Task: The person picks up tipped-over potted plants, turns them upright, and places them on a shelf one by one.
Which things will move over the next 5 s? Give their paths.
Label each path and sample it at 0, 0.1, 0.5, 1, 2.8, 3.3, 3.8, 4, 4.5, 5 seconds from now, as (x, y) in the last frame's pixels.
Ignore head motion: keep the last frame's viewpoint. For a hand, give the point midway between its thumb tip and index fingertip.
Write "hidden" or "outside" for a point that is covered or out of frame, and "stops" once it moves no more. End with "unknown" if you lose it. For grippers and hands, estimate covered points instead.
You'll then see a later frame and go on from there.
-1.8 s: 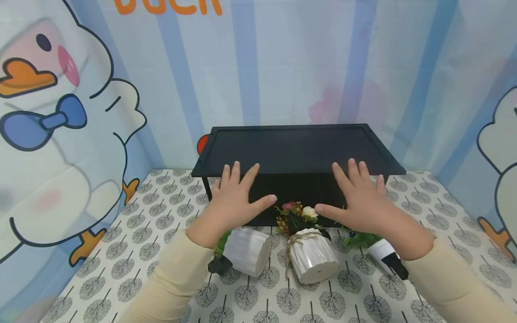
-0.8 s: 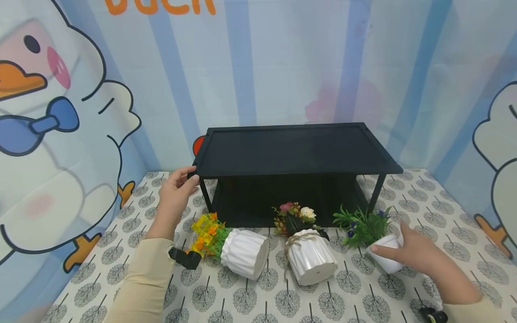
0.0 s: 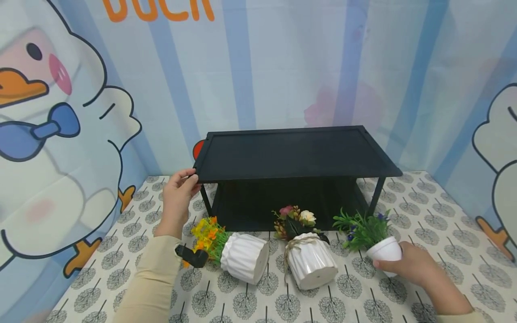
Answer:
purple flowers in smooth white pot: (380, 244) (380, 244) (381, 245) (381, 244) hidden hidden (389, 257) (388, 252) (391, 225) (394, 192)

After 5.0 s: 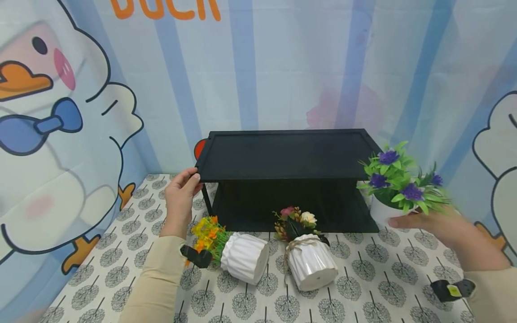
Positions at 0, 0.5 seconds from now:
purple flowers in smooth white pot: (396, 195) (392, 166)
right hand: (394, 202) (384, 169)

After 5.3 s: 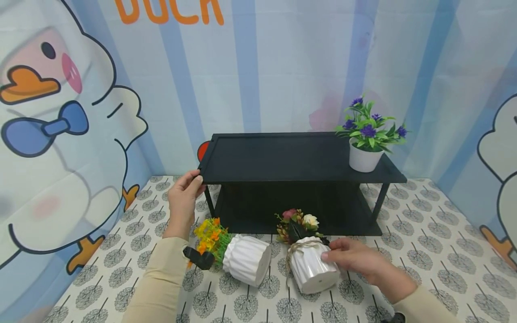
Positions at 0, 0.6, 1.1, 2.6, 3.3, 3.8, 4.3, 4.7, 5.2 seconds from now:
roses in white pot with twine: (309, 252) (305, 253) (304, 253) (308, 241) (312, 248) (320, 257) stops
right hand: (320, 244) (310, 252) (307, 253) (316, 244) (318, 252) (324, 257) stops

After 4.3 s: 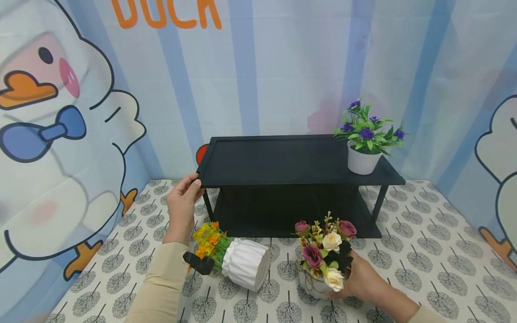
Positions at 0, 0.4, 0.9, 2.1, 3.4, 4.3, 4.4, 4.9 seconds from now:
roses in white pot with twine: (322, 263) (322, 263) (322, 263) (323, 205) (305, 138) stops
right hand: (324, 261) (323, 262) (323, 260) (327, 218) (305, 153) (303, 154) (303, 155) (306, 158)

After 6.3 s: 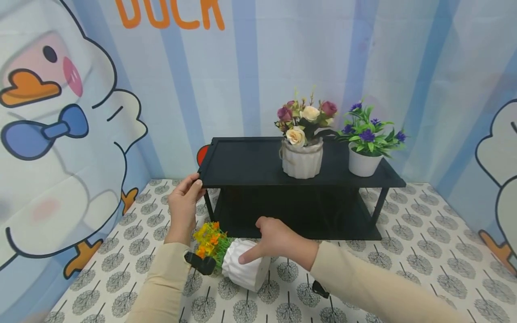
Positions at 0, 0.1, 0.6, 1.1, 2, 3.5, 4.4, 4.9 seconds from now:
yellow-orange flowers in ribbed white pot: (233, 258) (233, 258) (234, 257) (233, 258) (238, 247) (258, 257) (272, 260) (272, 260)
right hand: (248, 234) (247, 235) (243, 249) (244, 254) (254, 246) (270, 260) (276, 263) (277, 262)

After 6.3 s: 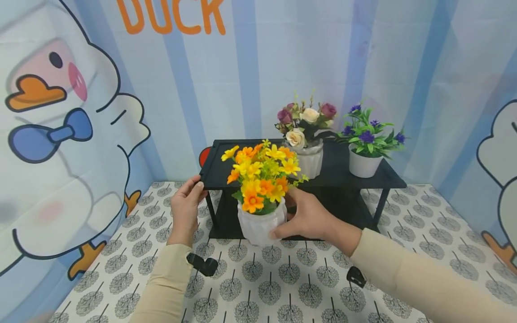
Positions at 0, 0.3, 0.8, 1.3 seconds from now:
yellow-orange flowers in ribbed white pot: (262, 195) (254, 166) (242, 146) (240, 137)
right hand: (270, 206) (261, 185) (250, 167) (247, 156)

